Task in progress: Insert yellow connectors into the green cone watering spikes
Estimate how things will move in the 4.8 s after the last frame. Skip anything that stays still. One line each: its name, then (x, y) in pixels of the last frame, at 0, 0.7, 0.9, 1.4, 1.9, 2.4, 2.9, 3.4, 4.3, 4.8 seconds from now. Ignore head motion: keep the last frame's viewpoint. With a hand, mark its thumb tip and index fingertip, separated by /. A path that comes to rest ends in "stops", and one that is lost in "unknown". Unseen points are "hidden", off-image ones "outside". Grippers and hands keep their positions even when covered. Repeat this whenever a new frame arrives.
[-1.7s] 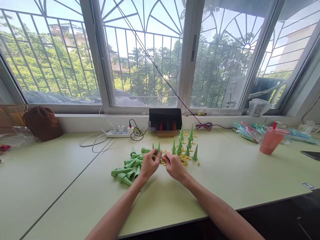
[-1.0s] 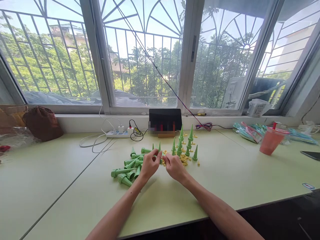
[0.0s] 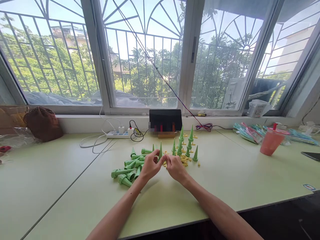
left hand: (166, 157)/(160, 159) (165, 155)/(160, 160) (165, 155)/(159, 160) (164, 154)/(159, 160) (164, 153)/(159, 159) (163, 153)/(161, 158) (160, 150)/(155, 161) (161, 151)/(159, 167) (161, 151)/(161, 164) (163, 152)/(164, 162)

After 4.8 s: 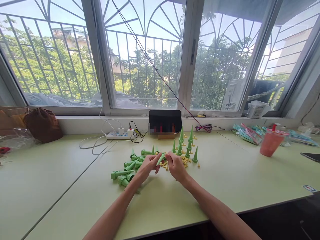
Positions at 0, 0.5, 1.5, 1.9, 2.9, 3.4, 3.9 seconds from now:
left hand: (163, 154)/(163, 164) (164, 156)/(162, 165) (164, 158)/(164, 161) (164, 156)/(164, 159) (160, 152)/(164, 157) (160, 152)/(166, 154) (162, 154)/(165, 149)

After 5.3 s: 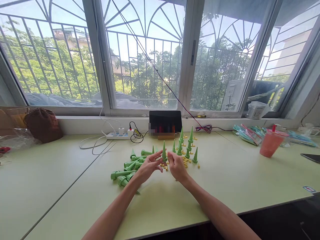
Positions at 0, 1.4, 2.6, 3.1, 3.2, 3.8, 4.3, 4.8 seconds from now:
left hand: (164, 160)/(166, 149) (166, 161)/(170, 152) (163, 155)/(163, 161) (163, 155)/(161, 162) (163, 155)/(160, 162) (163, 155)/(162, 161) stops

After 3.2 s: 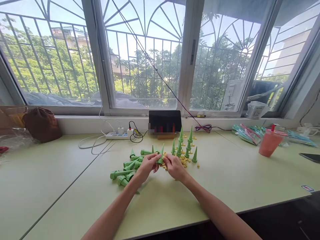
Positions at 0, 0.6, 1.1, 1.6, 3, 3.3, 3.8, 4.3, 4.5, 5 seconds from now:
left hand: (163, 155)/(160, 162) (163, 155)/(162, 161) (163, 155)/(163, 161) (162, 155)/(164, 160) (164, 157)/(166, 165) (165, 158)/(166, 166) (165, 158)/(165, 167) (165, 157)/(167, 165) (164, 156)/(165, 166) (164, 156)/(164, 154)

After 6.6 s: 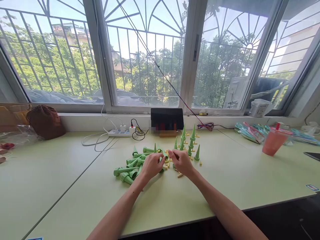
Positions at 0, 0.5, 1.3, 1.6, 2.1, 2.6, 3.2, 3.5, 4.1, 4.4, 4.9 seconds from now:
green cone watering spike: (161, 169) (161, 170) (162, 171) (162, 171) (160, 170) (162, 161) (162, 163) (162, 162) (161, 161) (159, 150) (156, 147)
small yellow connector: hidden hidden (182, 166) (168, 165) hidden hidden hidden hidden (164, 154) (164, 153) (167, 151)
left hand: (165, 157)/(164, 161) (164, 156)/(164, 161) (165, 157)/(164, 162) (164, 156)/(164, 162) (161, 155)/(161, 162) (162, 161)/(164, 165) (163, 162)/(165, 166) (164, 161)/(165, 165) (165, 158)/(168, 160) (162, 154)/(166, 154) (158, 151)/(162, 148)
right hand: (169, 151)/(173, 161) (188, 164)/(191, 168) (190, 169)/(189, 171) (173, 166)/(175, 170) (165, 167)/(164, 169) (165, 159)/(166, 164) (165, 157)/(164, 160) (166, 156)/(164, 159) (166, 154)/(164, 157) (166, 153)/(165, 155) (168, 151)/(166, 153)

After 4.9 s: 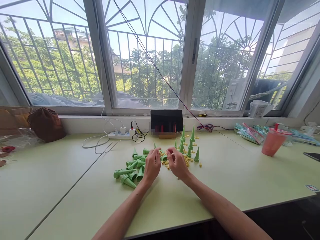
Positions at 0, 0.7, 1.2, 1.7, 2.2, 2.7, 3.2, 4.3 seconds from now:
right hand: (168, 152)/(166, 154) (166, 153)/(165, 155) (164, 156)/(164, 156) (164, 156)/(163, 156) (164, 156)/(164, 159) (164, 155)/(167, 163) (164, 156)/(164, 157) (163, 156)/(165, 161)

